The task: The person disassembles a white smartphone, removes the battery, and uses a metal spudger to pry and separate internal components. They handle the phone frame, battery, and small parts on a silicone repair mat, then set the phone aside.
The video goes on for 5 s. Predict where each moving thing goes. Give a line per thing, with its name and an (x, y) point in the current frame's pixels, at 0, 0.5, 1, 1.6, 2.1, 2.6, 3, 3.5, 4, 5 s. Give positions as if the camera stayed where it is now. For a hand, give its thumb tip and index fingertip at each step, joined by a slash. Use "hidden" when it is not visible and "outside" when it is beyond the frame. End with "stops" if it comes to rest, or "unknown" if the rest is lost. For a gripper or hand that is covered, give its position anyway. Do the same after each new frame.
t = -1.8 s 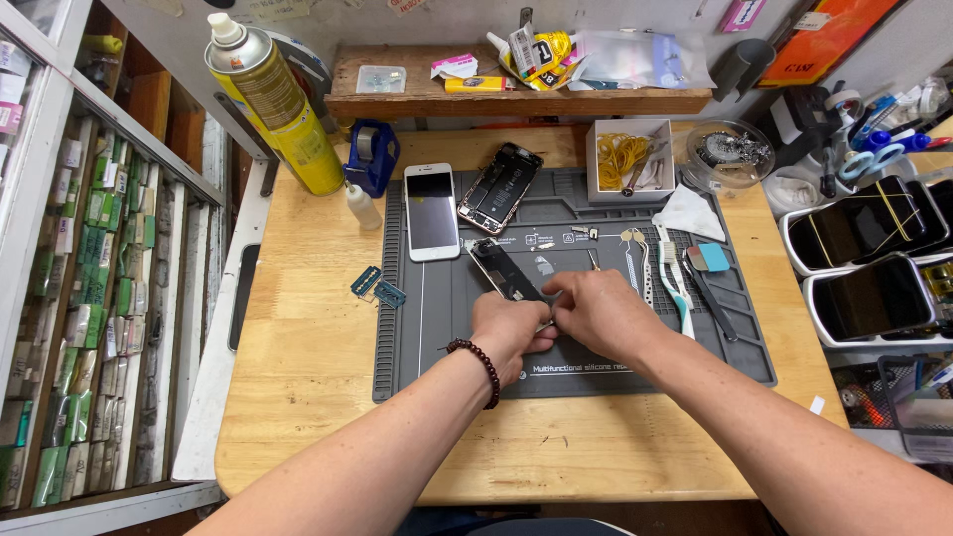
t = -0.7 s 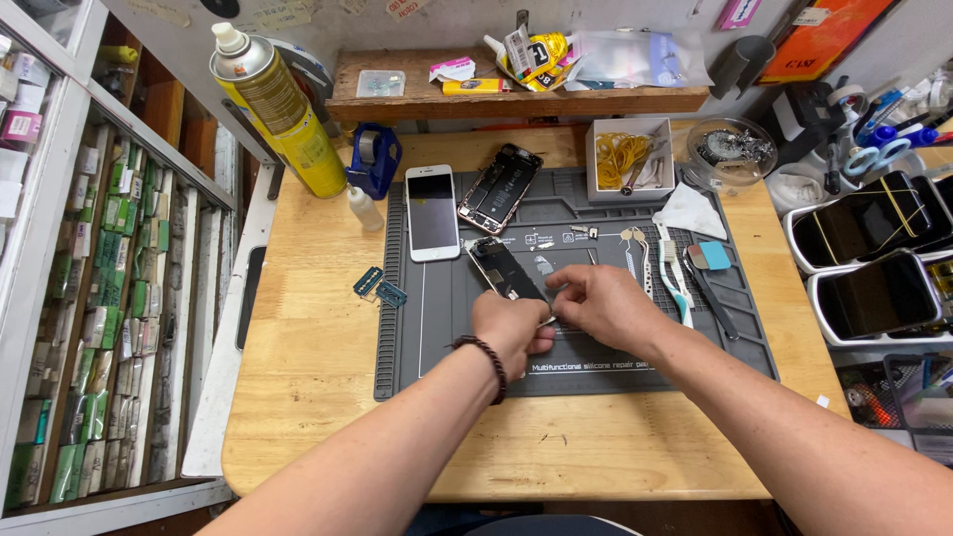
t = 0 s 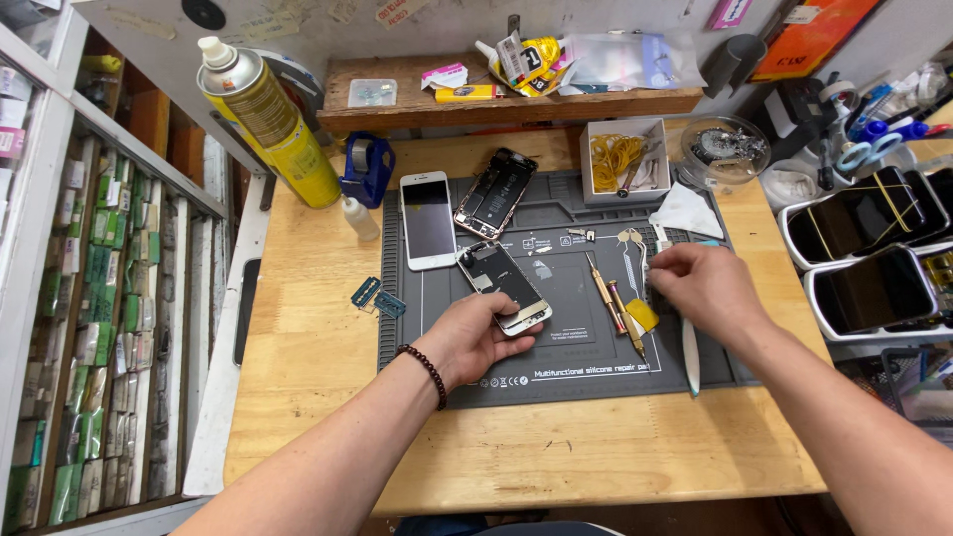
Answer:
white phone screen assembly with black backing: (503, 287) (506, 291) (512, 295) (516, 268) (508, 265) (505, 273) stops
flat metal spudger: (713, 299) (713, 299) (694, 282) (674, 263) (680, 236) (618, 266) (608, 281) (608, 289) stops
right hand: (651, 274)/(655, 264) (717, 276)/(725, 270) (679, 287)/(687, 284) (682, 273)/(687, 239) (648, 244)/(645, 252) (596, 270)/(592, 273) (584, 284)/(577, 280) (585, 291)/(577, 286) stops

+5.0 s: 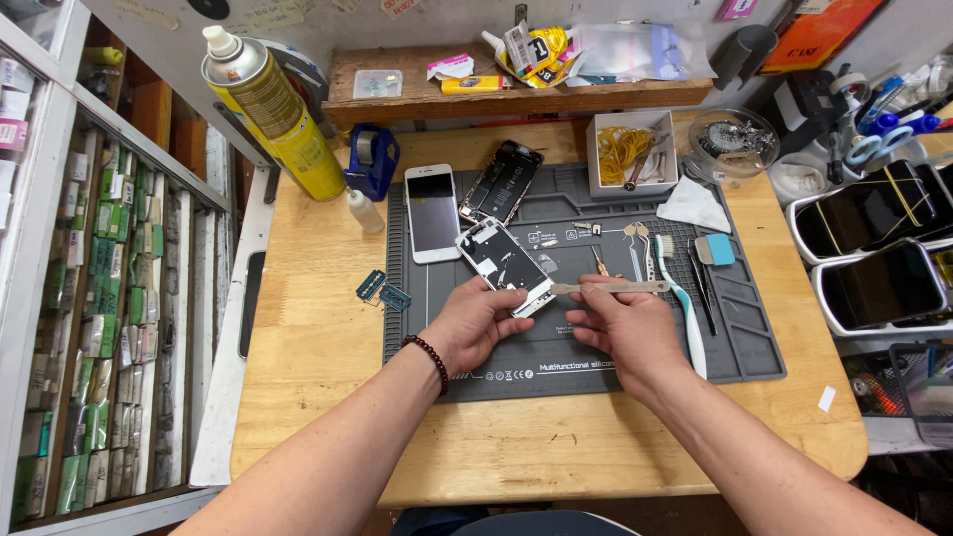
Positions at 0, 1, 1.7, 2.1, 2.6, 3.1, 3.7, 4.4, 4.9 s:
white phone screen assembly with black backing: (505, 266) (421, 280) (457, 253) (516, 265) (500, 259) stops
small translucent squeeze bottle: (365, 211) (365, 211) (509, 215) (613, 294) (590, 290) (587, 290) (588, 293) stops
left hand: (523, 290)/(522, 281) (417, 284)/(437, 286) (450, 257)/(470, 259) (510, 270)/(529, 277) (489, 263)/(509, 268) (492, 262)/(510, 270) stops
right hand: (590, 287)/(579, 282) (468, 240)/(471, 219) (512, 220)/(507, 196) (621, 285)/(607, 280) (596, 278)/(584, 282) (590, 279)/(580, 282) (593, 282)/(584, 283) stops

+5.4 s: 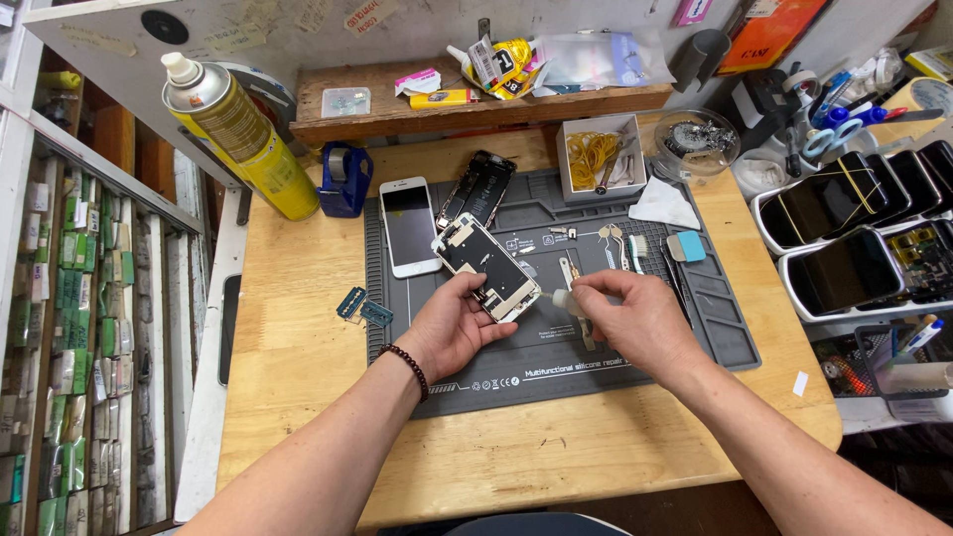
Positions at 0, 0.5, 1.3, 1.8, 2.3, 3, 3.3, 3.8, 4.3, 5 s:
flat metal spudger: (579, 310) (579, 310) (579, 310) (579, 310) (579, 310) (579, 310) (579, 310) (579, 310) (591, 268) (577, 269)
small translucent squeeze bottle: (573, 302) (578, 298) (757, 236) (749, 240) stops
right hand: (577, 291)/(572, 288) (586, 288)/(577, 295) (741, 243)/(761, 219) (698, 272)/(703, 268) (568, 305)/(581, 295) (566, 305)/(587, 300) (585, 298)/(589, 299) (576, 298)/(583, 293) (571, 297)/(578, 295) (569, 302)/(575, 290)

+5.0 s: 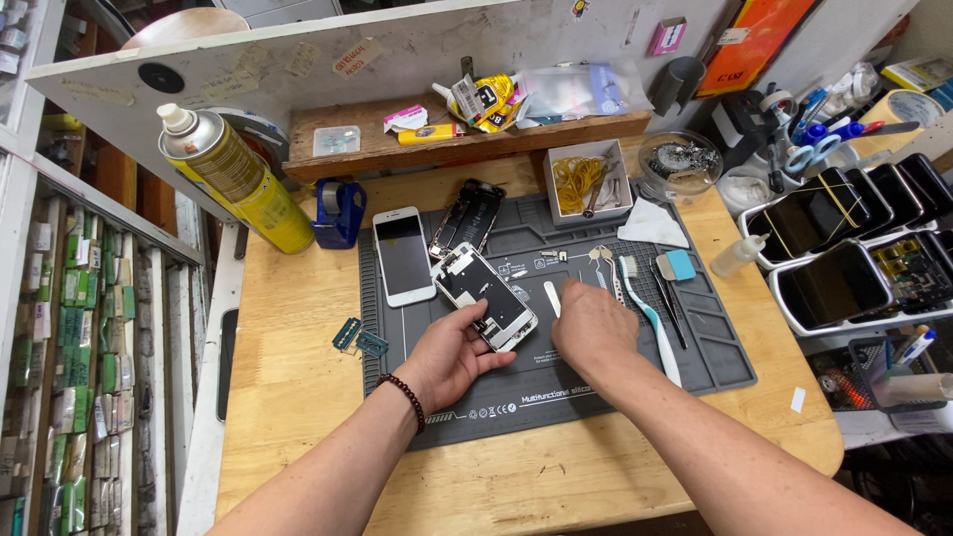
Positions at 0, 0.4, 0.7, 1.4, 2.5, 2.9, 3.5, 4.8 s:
flat metal spudger: (555, 304) (548, 307) (566, 280) (605, 283) (591, 290) (576, 300) stops
right hand: (566, 322)/(571, 310) (562, 324)/(566, 316) (566, 298)/(572, 291) (571, 280)/(563, 295) (573, 289)/(564, 294) (560, 300)/(553, 306) (556, 302)/(551, 309) (552, 305)/(550, 308)

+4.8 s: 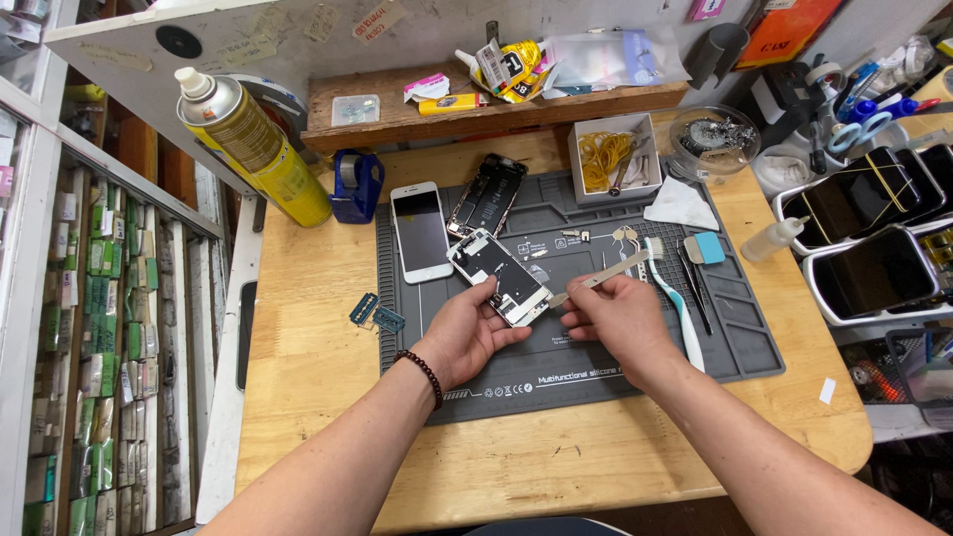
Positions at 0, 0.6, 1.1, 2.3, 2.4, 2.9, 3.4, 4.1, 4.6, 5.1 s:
flat metal spudger: (600, 277) (574, 266) (573, 264) (588, 265) (588, 266) (580, 261) (588, 264) (597, 264) (595, 269) (598, 273)

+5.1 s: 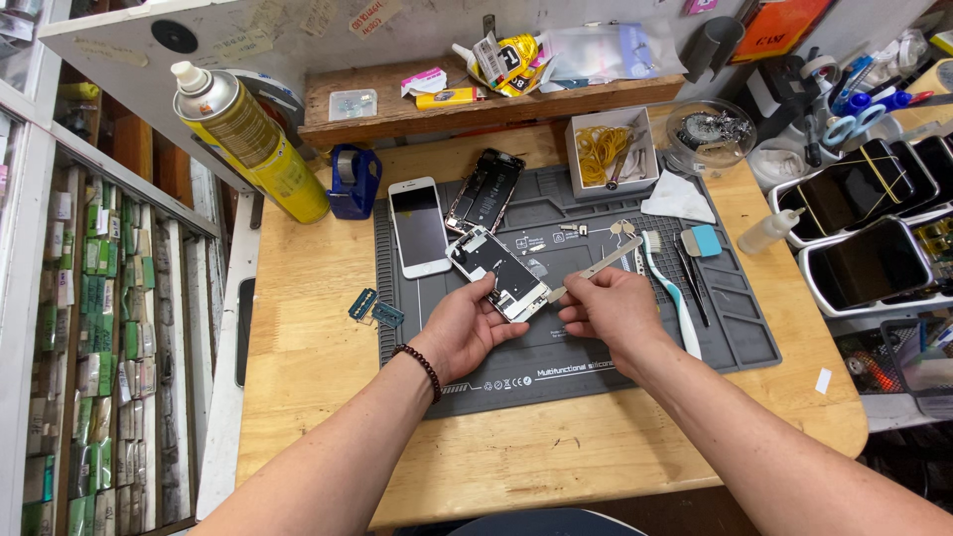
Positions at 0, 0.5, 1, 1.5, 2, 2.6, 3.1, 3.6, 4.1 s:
flat metal spudger: (596, 268) (601, 271) (597, 284) (597, 293) (597, 291) (598, 288) (599, 290) (607, 290) (606, 282)

